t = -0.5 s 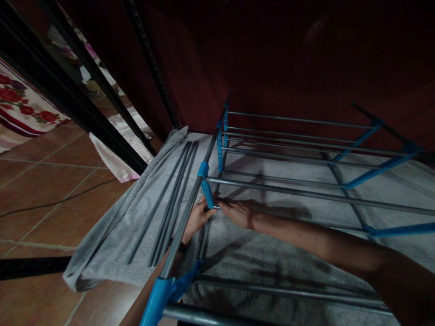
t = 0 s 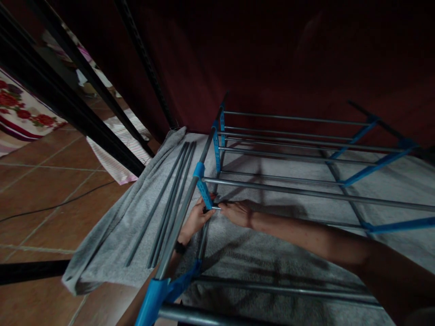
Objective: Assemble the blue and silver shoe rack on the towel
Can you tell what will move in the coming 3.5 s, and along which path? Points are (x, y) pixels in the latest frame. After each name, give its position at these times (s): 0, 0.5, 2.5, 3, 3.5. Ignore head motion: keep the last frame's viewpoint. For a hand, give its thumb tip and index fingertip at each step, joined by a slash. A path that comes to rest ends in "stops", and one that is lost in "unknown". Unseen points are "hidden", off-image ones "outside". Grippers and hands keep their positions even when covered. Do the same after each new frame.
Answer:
blue and silver shoe rack: (284, 187) (282, 186) hidden (275, 182) (284, 187)
right hand: (221, 213)/(220, 212) (221, 213)/(220, 211) (235, 213)/(236, 214) unknown

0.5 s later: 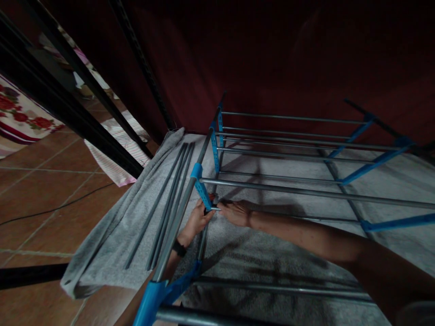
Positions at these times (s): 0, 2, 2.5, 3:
right hand: (221, 213)/(221, 211) (235, 214)/(236, 214) unknown

